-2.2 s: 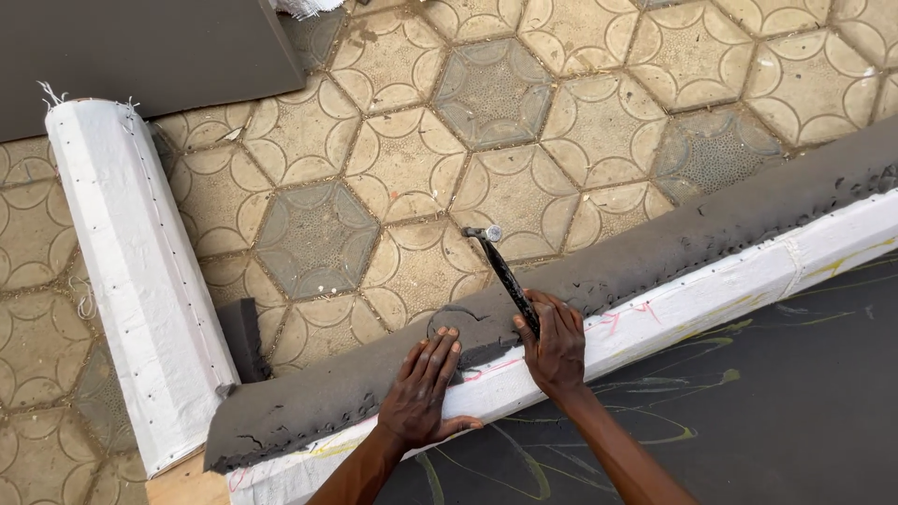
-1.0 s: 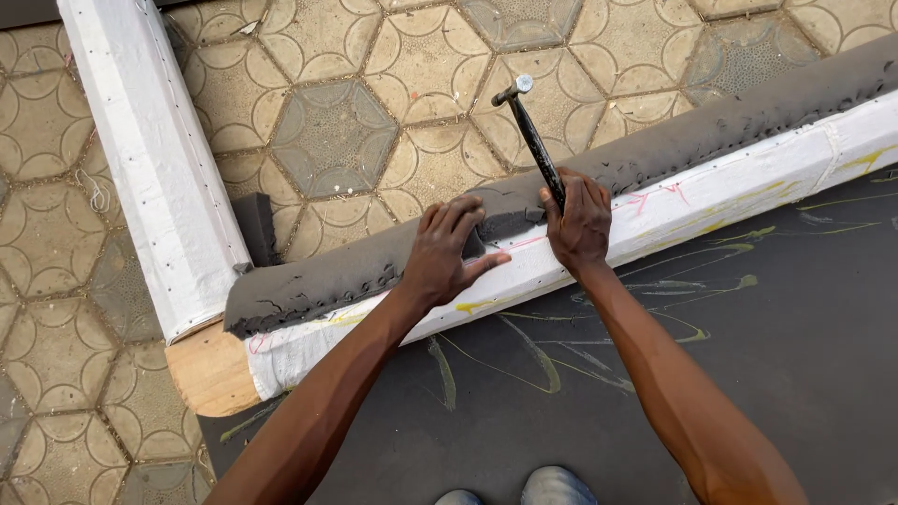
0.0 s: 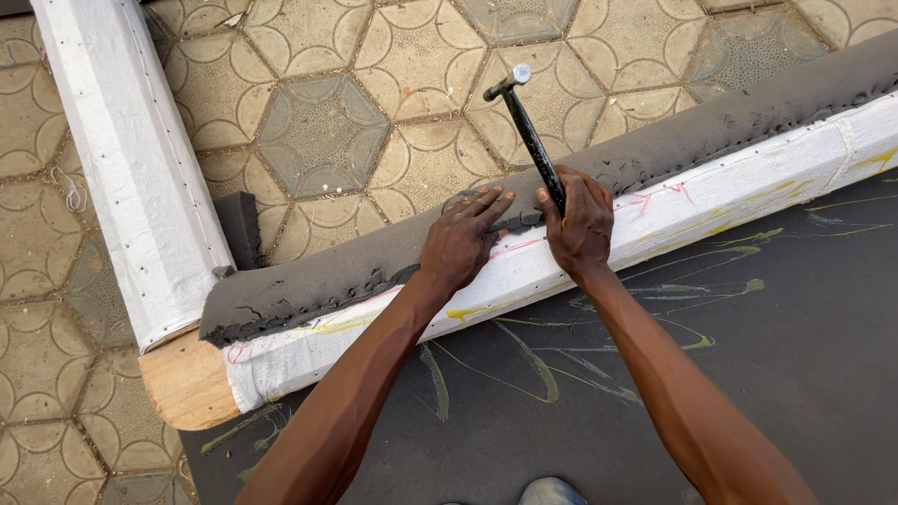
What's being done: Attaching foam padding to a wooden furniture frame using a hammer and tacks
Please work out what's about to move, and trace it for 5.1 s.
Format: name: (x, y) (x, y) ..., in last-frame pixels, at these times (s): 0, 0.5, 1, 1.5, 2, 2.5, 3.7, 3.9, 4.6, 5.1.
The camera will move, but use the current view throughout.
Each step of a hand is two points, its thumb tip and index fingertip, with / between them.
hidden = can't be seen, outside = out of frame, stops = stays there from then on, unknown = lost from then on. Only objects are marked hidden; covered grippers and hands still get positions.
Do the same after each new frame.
black-handled tack hammer: (530, 135) (517, 143) (517, 131) (513, 143) (518, 147) (518, 148) (566, 242) (546, 259) (625, 233) (732, 433)
left hand: (506, 234)/(513, 195) (507, 226)/(514, 192) (505, 225)/(510, 189) (520, 294)/(519, 209) (522, 282)/(514, 219) (530, 294)/(510, 215) (528, 300)/(507, 227) (527, 300)/(508, 228) (524, 300)/(504, 224) (517, 315)/(497, 221)
right hand: (534, 188)/(553, 181) (513, 230)/(544, 215) (521, 214)/(538, 208) (519, 218)/(539, 214) (514, 218)/(536, 217) (515, 215)/(538, 216) (593, 308)/(584, 266) (580, 310)/(572, 274) (620, 315)/(635, 284) (797, 497)/(744, 470)

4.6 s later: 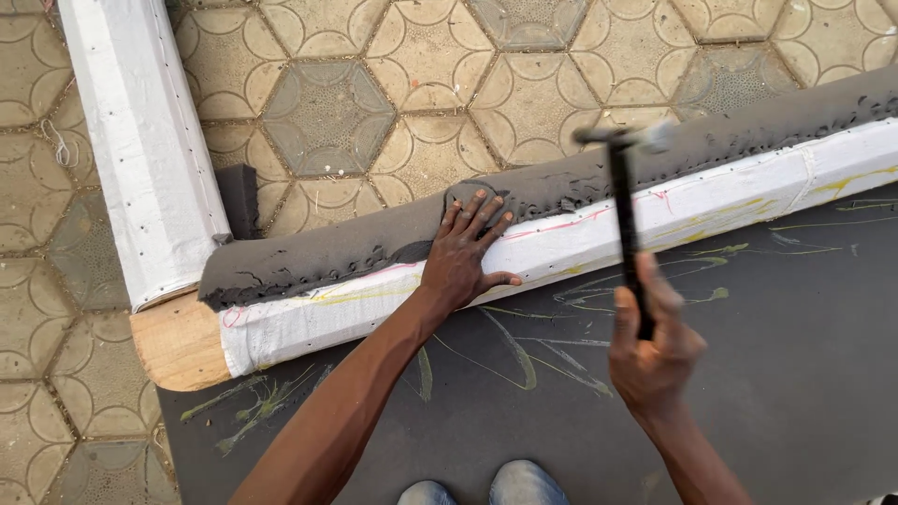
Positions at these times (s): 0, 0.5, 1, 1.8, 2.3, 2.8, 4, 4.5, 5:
black-handled tack hammer: (624, 217) (711, 413) (620, 271) (575, 278) (566, 278) (563, 277) (542, 255) (543, 250) (559, 247)
left hand: (524, 285)/(509, 213) (516, 300)/(502, 210) (493, 291)/(501, 217) (492, 294)/(497, 215) (492, 294)/(496, 216) (492, 294)/(495, 216) (490, 295)/(490, 227) stops
right hand: (615, 294)/(630, 264) (768, 469)/(721, 446) (664, 369)/(653, 316) (606, 344)/(602, 308) (598, 342)/(592, 307) (596, 340)/(590, 306) (560, 312)/(567, 269) (566, 313)/(571, 268) (582, 311)/(589, 268)

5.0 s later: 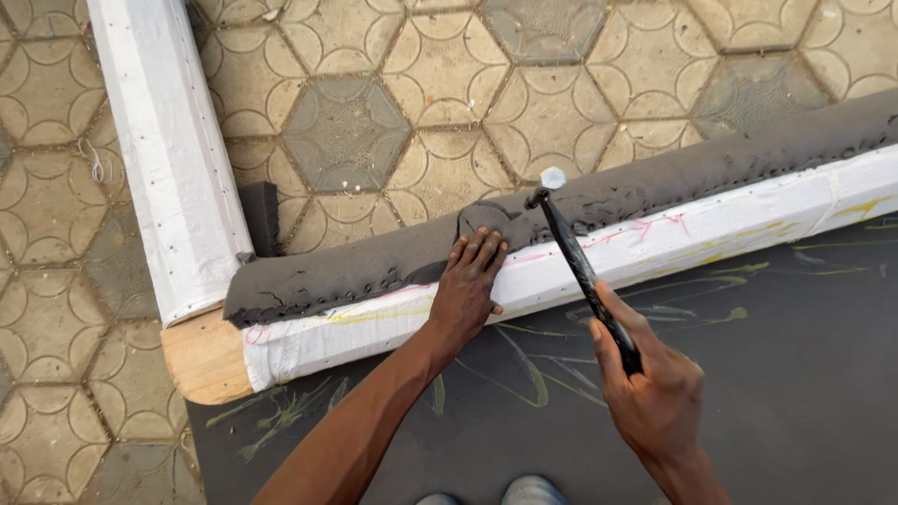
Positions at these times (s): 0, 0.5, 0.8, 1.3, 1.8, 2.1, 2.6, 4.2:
black-handled tack hammer: (578, 260) (596, 257) (561, 269) (588, 272) (602, 311) (632, 355) (748, 407) (553, 262)
left hand: (499, 302)/(507, 237) (500, 299)/(508, 237) (500, 303)/(507, 237) (500, 301)/(506, 235) (507, 292)/(499, 218) (506, 290)/(496, 226) (507, 293)/(494, 228) (502, 291)/(492, 239)
right hand: (601, 325)/(609, 283) (613, 328)/(629, 288) (581, 327)/(585, 290) (592, 335)/(604, 296) (619, 380)/(628, 337) (683, 427)/(647, 377) (745, 478)/(703, 423) (574, 327)/(582, 290)

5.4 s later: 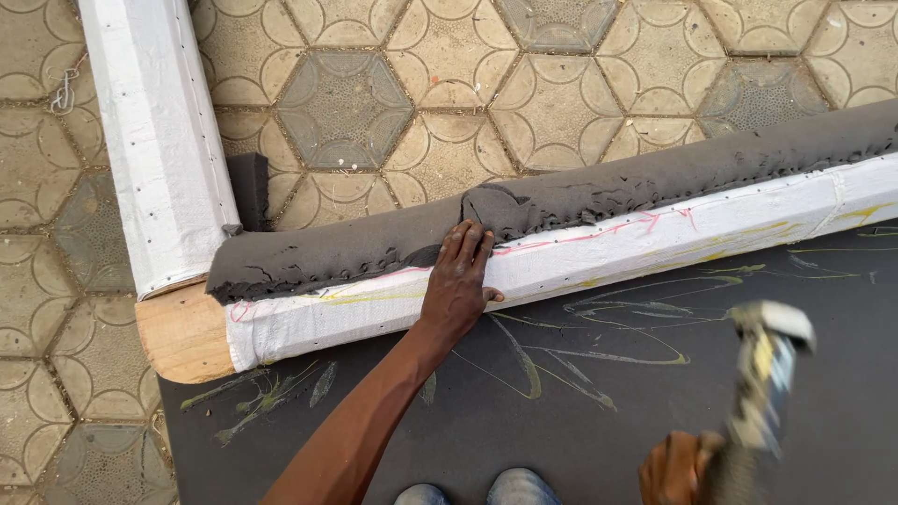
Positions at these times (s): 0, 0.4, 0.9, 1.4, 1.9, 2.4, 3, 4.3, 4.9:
black-handled tack hammer: (751, 428) (547, 268) (565, 265) (543, 277) (537, 275) (563, 261) (590, 271) (479, 182) (479, 194)
right hand: (730, 489)/(713, 459) (570, 329)/(578, 284) (588, 334)/(596, 292) (563, 333)/(568, 291) (564, 328)/(567, 287) (576, 325)/(584, 284) (583, 332)/(598, 300) (502, 217)/(515, 209) (490, 214)/(501, 216)

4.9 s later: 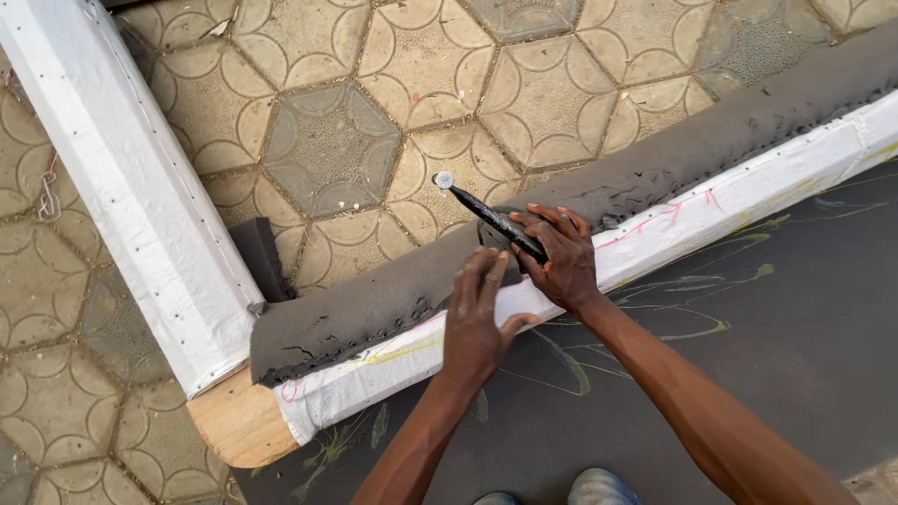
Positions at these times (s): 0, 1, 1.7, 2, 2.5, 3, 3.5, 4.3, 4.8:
black-handled tack hammer: (494, 220) (491, 226) (512, 219) (512, 224) (516, 229) (499, 226) (481, 206) (696, 336) (606, 296)
left hand: (538, 317)/(504, 253) (481, 264)/(497, 244) (468, 278)/(478, 240) (461, 272)/(460, 233) (438, 282)/(450, 246) (471, 291)/(467, 252) (518, 328)/(500, 252) (514, 325)/(496, 255) (507, 327)/(483, 264)
right hand: (509, 239)/(521, 239) (503, 250)/(517, 246) (537, 271)/(547, 236) (534, 275)/(547, 240) (540, 276)/(553, 243) (526, 277)/(543, 239) (493, 254)/(522, 230) (742, 393)/(694, 377) (658, 376)/(637, 311)

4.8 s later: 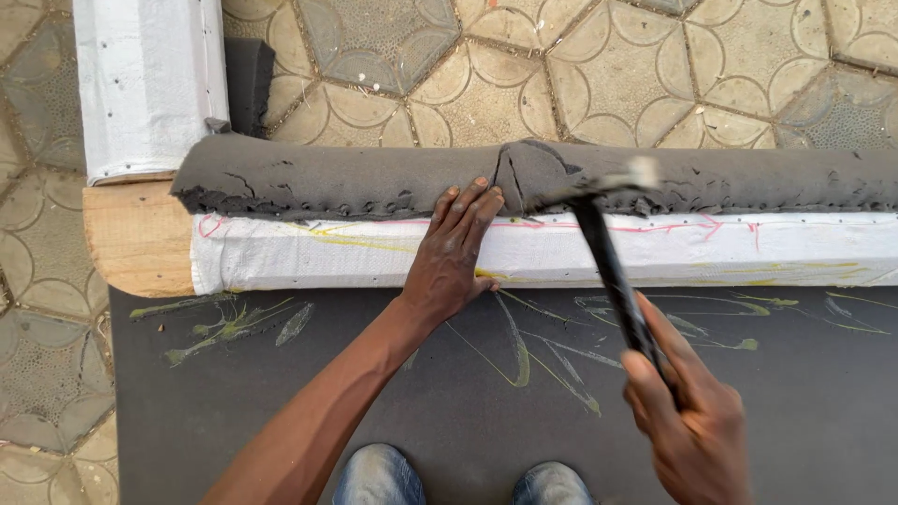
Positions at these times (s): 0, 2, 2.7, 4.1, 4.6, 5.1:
black-handled tack hammer: (615, 281) (757, 451) (548, 253) (890, 464) (539, 263) (518, 253)
left hand: (491, 285)/(502, 201) (487, 281)/(495, 199) (494, 280)/(476, 200) (462, 286)/(475, 191) (447, 269)/(466, 199) (447, 255)/(462, 210)
right hand: (636, 378)/(638, 309) outside/(709, 486) (564, 326)/(573, 275) (740, 476)/(729, 479) (557, 324)/(566, 271) (546, 319)/(546, 271)

